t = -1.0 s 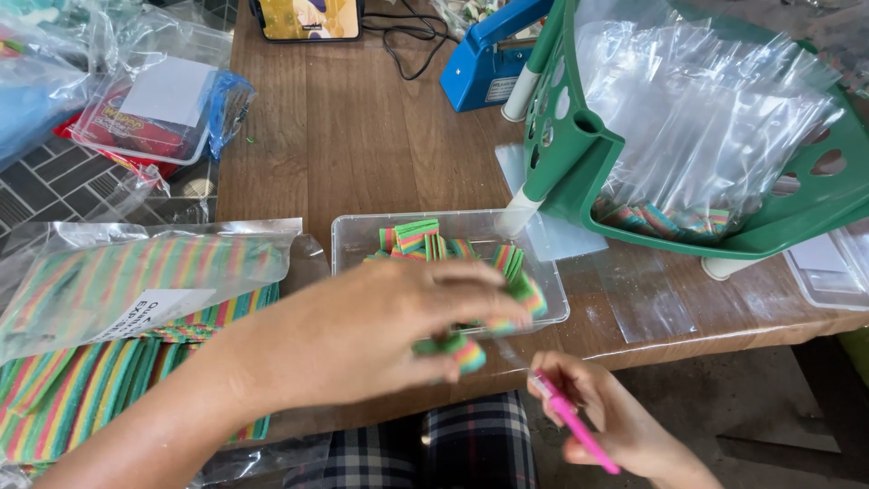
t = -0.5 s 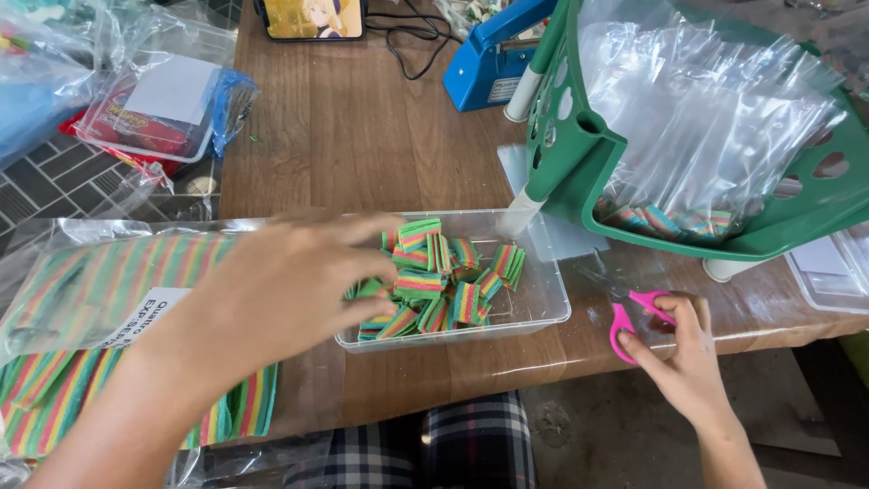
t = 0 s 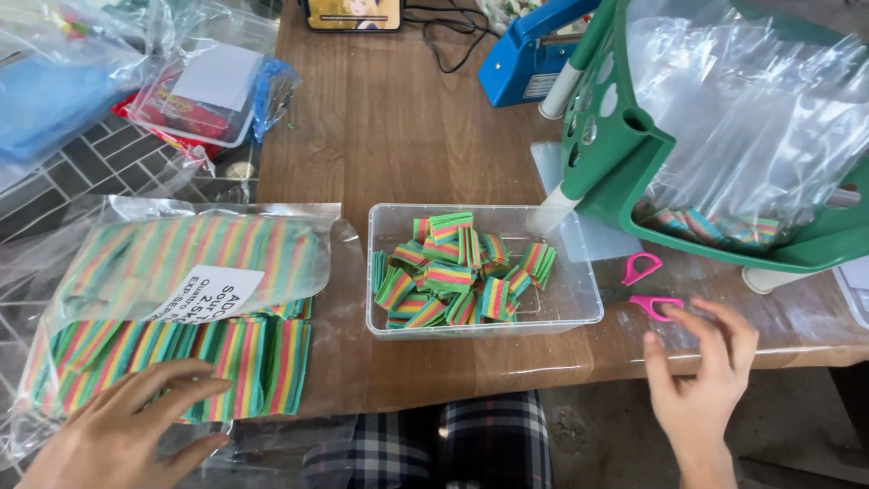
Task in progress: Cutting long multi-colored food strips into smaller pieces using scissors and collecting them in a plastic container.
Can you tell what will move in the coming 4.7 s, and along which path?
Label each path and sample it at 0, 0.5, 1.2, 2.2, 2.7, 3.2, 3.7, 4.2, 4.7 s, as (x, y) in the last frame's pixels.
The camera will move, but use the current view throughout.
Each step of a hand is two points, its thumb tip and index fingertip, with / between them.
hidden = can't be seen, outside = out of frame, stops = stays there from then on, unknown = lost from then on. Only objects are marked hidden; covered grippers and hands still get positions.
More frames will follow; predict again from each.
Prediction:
long rainbow candy strip: (234, 374) (175, 399) (170, 364) (198, 283) hidden hidden hidden hidden hidden
left hand: (216, 439)/(229, 385) (218, 422)/(225, 375) (217, 413)/(232, 366) (165, 351)/(161, 341) (138, 319)/(143, 310) (98, 294)/(94, 283) (154, 381)/(140, 377) (437, 391)/(442, 377) (436, 371)/(428, 356)
right hand: (657, 328)/(667, 312) (613, 366)/(616, 351) (599, 373)/(597, 359) (598, 384)/(592, 372) (594, 380)/(589, 371) (590, 383)/(585, 372) (586, 386)/(581, 376) (479, 417)/(484, 372) (490, 382)/(487, 364)

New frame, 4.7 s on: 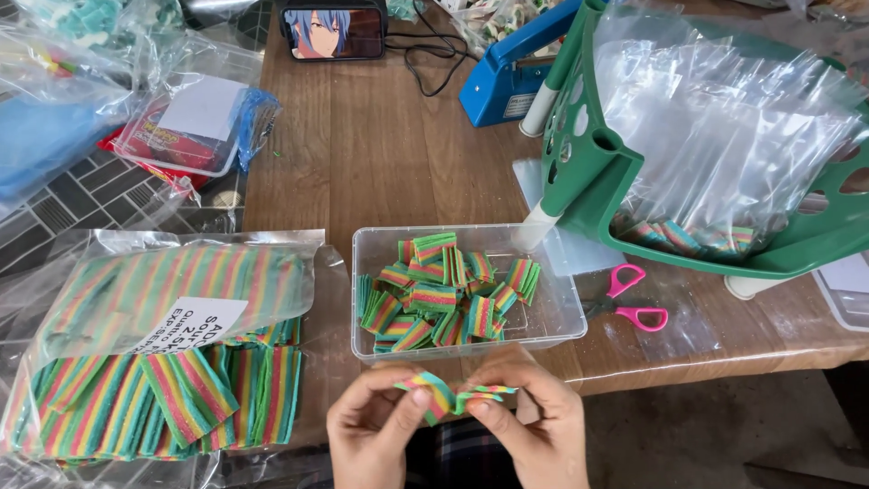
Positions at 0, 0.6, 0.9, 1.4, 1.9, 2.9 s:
left hand: (425, 392)/(417, 377) (421, 385)/(403, 375) (454, 406)/(451, 393) (463, 419)/(460, 402) (422, 412)/(419, 397) (456, 430)/(459, 415)
right hand: (477, 402)/(474, 384) (493, 421)/(508, 402) (478, 416)/(497, 406) (476, 416)/(501, 415) (529, 407)/(533, 392) (477, 436)/(491, 415)

